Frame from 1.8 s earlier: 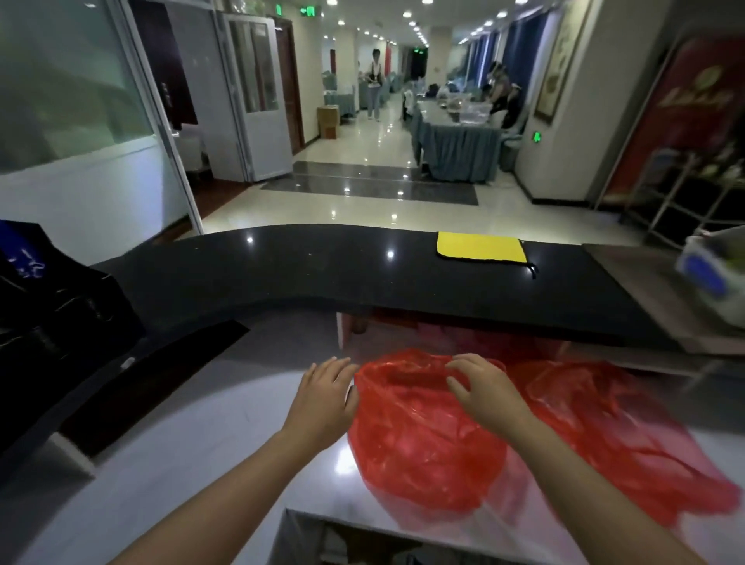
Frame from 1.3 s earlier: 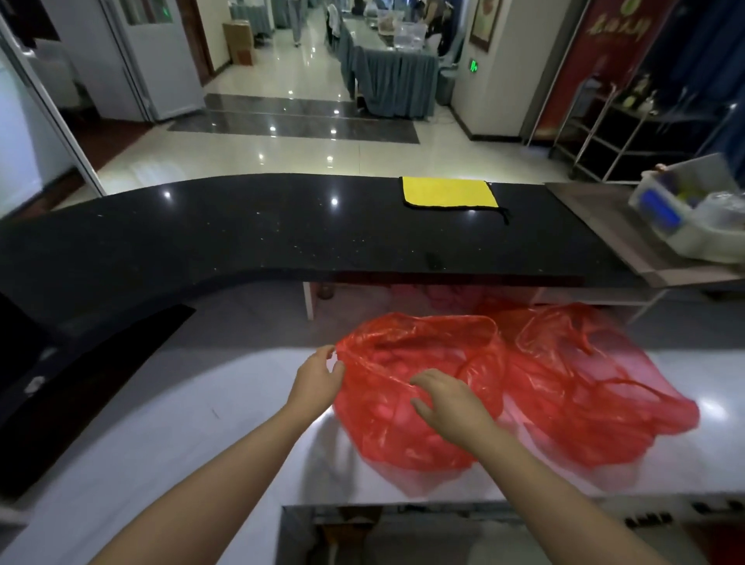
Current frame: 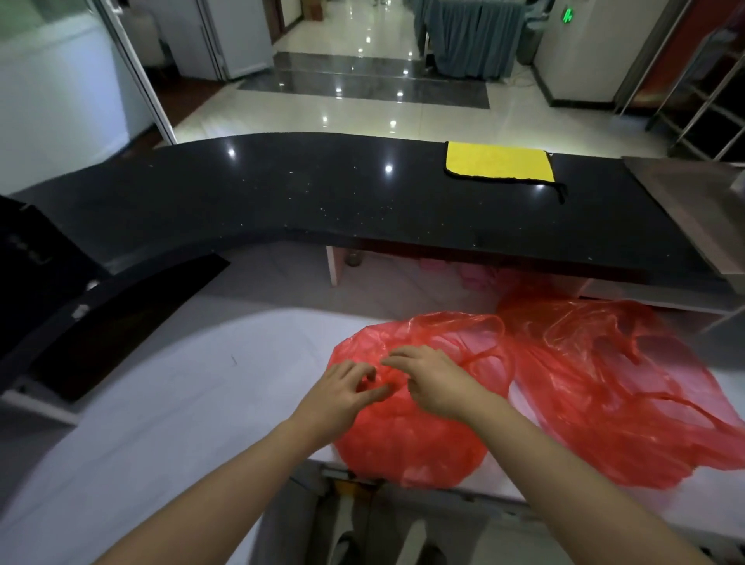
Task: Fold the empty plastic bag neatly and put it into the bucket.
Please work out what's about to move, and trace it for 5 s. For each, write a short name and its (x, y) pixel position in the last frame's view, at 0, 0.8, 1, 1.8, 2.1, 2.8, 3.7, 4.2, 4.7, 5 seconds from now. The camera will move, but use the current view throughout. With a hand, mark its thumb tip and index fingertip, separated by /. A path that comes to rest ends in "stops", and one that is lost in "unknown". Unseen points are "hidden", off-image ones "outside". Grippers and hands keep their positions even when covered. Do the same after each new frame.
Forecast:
red plastic bag: (419, 402) (403, 411) (412, 417) (310, 319) (291, 334) (347, 352) (381, 372) (341, 364) (309, 352) (314, 357)
left hand: (370, 394)/(394, 385) (307, 388)/(305, 380) (326, 391)/(324, 383) (210, 299)/(215, 299) (213, 355)/(215, 352) (242, 404)/(268, 390) (338, 415)/(340, 429) (244, 415)/(246, 415) (172, 437)/(173, 441) (193, 447)/(195, 454)
right hand: (411, 377)/(381, 356) (391, 379)/(382, 372) (396, 395)/(391, 385) (393, 273)/(383, 272) (368, 294)/(361, 292) (445, 370)/(440, 365) (442, 408)/(435, 399) (458, 386)/(452, 391) (487, 374)/(482, 372) (483, 382)/(479, 379)

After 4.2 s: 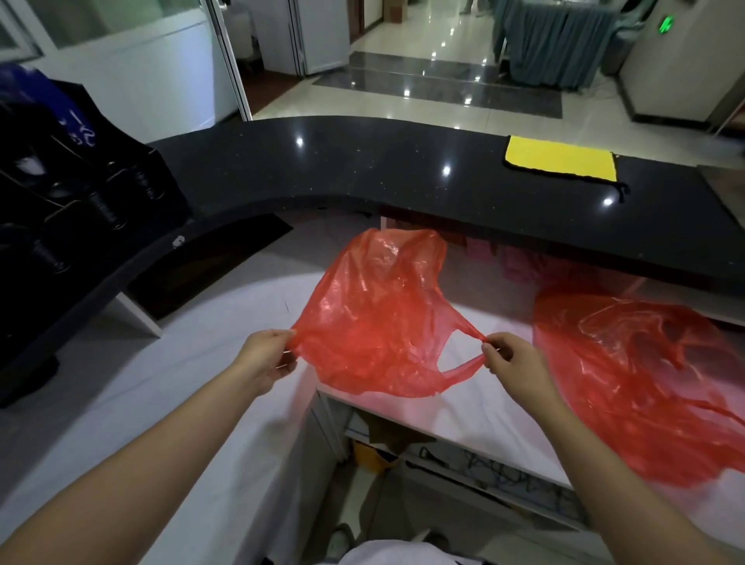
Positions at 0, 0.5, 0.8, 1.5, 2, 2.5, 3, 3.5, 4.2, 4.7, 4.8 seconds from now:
red plastic bag: (382, 317) (354, 307) (357, 312) (356, 346) (353, 351) (355, 352) (355, 352) (355, 352) (356, 358) (369, 339) (368, 340)
left hand: (296, 338)/(298, 340) (236, 350)/(237, 353) (251, 362)/(251, 367) (240, 405)/(241, 408) (246, 395)/(252, 391) (266, 309)/(266, 304) (302, 268)/(305, 274) (313, 274)/(315, 280) (293, 278)/(313, 266) (414, 254)/(393, 266) (417, 260)/(392, 272)
right hand: (487, 347)/(481, 351) (517, 349)/(512, 347) (512, 356)/(509, 353) (518, 412)/(509, 404) (495, 377)/(486, 367) (456, 289)/(456, 298) (402, 247)/(398, 254) (438, 266)/(432, 271) (418, 304)/(409, 302) (426, 287)/(414, 280) (427, 292)/(408, 283)

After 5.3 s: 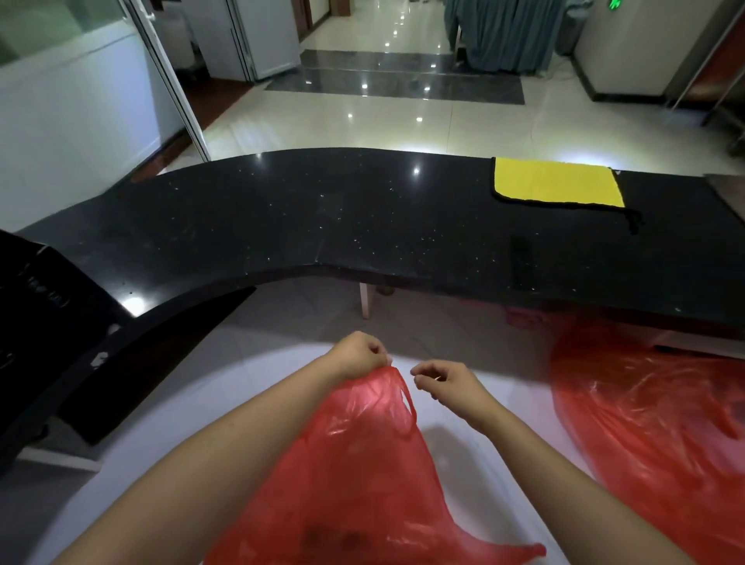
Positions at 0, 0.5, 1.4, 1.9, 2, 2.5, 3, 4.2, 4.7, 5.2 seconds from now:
red plastic bag: (349, 478) (355, 477) (337, 495) (342, 503) (343, 503) (358, 508) (358, 507) (332, 476) (326, 447) (326, 433)
left hand: (390, 358)/(385, 366) (389, 351)/(389, 358) (237, 418)/(265, 388) (235, 428)/(257, 423) (237, 436)/(255, 428) (261, 470)/(272, 457) (259, 449)/(284, 422) (207, 397)/(213, 403) (193, 369)/(200, 370) (194, 348)/(206, 357)
right hand: (417, 378)/(410, 375) (417, 388)/(415, 391) (436, 364)/(431, 348) (444, 360)/(441, 342) (444, 359)/(443, 341) (453, 359)/(449, 344) (461, 359)/(456, 345) (494, 366)/(483, 356) (499, 352)/(493, 346) (510, 348)/(507, 348)

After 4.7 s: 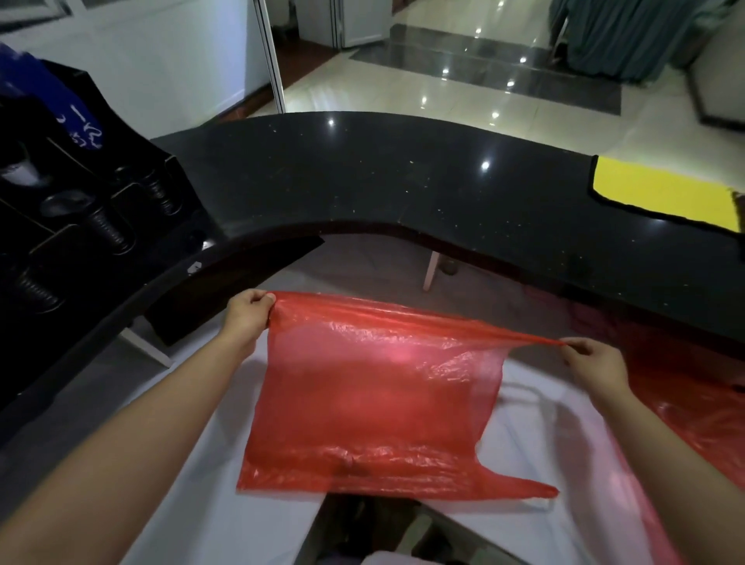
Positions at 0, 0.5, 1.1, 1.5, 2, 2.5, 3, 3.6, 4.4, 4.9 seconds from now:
red plastic bag: (375, 396) (379, 383) (402, 377) (398, 363) (439, 363) (460, 398) (420, 465) outside outside (425, 448)
left hand: (270, 296)/(274, 298) (275, 277)/(284, 288) (370, 260)/(371, 271) (359, 287)/(363, 283) (337, 323)/(340, 323) (313, 318)/(322, 319) (278, 354)/(287, 357) (238, 443)/(245, 457) (298, 375)/(308, 372) (335, 334)/(341, 331)
right hand: (564, 350)/(558, 343) (578, 348)/(574, 348) (374, 272)/(379, 245) (391, 242)/(388, 241) (487, 228)/(482, 226) (581, 254)/(581, 260) (604, 365)/(600, 379) outside (581, 413)/(570, 414) (501, 333)/(497, 335)

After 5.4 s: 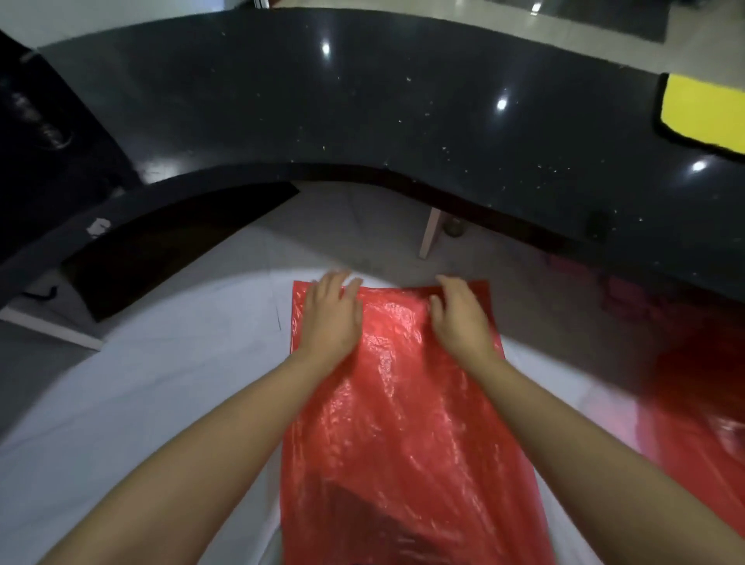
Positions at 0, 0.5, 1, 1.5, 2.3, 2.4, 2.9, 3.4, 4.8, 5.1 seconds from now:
red plastic bag: (402, 419) (395, 415) (396, 413) (391, 424) (390, 422) (392, 426) (384, 400) (308, 400) (299, 372) (300, 373)
left hand: (354, 303)/(355, 280) (362, 327)/(347, 296) (348, 321)/(336, 289) (370, 373)/(362, 337) (367, 418)/(363, 377) (366, 438)/(361, 396) (338, 413)/(337, 374) (261, 421)/(254, 381) (254, 467)/(249, 427) (250, 473)/(244, 432)
right hand: (437, 302)/(442, 282) (401, 325)/(407, 299) (438, 321)/(448, 297) (389, 376)/(397, 343) (386, 423)/(394, 381) (385, 440)/(392, 399) (419, 413)/(424, 375) (348, 404)/(353, 365) (368, 445)/(364, 403) (396, 449)/(394, 405)

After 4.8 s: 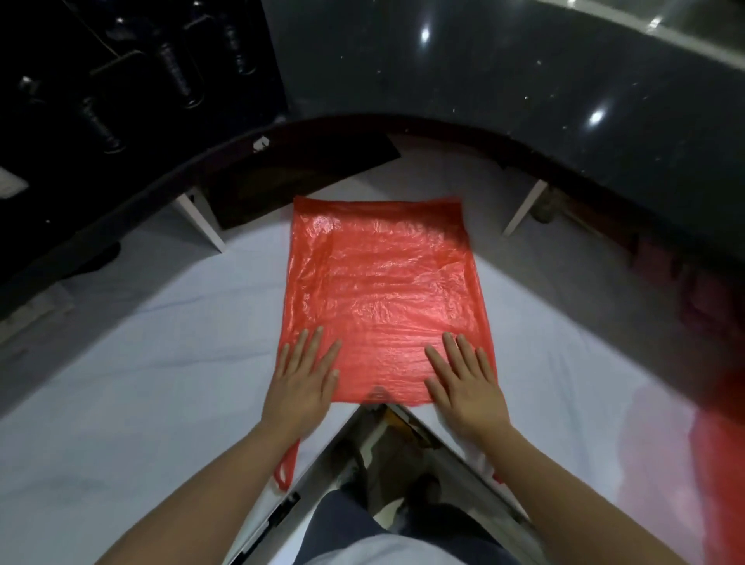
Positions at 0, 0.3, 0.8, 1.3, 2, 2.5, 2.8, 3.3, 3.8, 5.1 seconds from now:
red plastic bag: (384, 303) (385, 303) (352, 309) (344, 352) (332, 338) (294, 350) (290, 346) (294, 335) (289, 322) (332, 316)
left hand: (332, 371)/(332, 339) (328, 375)/(328, 342) (340, 352)/(346, 331) (318, 406)/(327, 379) (307, 418)/(323, 389) (374, 411)/(377, 385) (357, 401)/(364, 387) (347, 389)/(349, 382) (363, 310)/(365, 305) (408, 284)/(418, 278)
right hand: (434, 376)/(434, 342) (459, 385)/(461, 350) (389, 404)/(378, 379) (407, 452)/(394, 389) (457, 412)/(447, 390) (401, 415)/(397, 404) (442, 321)/(441, 311) (409, 277)/(412, 271) (397, 286)/(385, 284) (434, 299)/(434, 287)

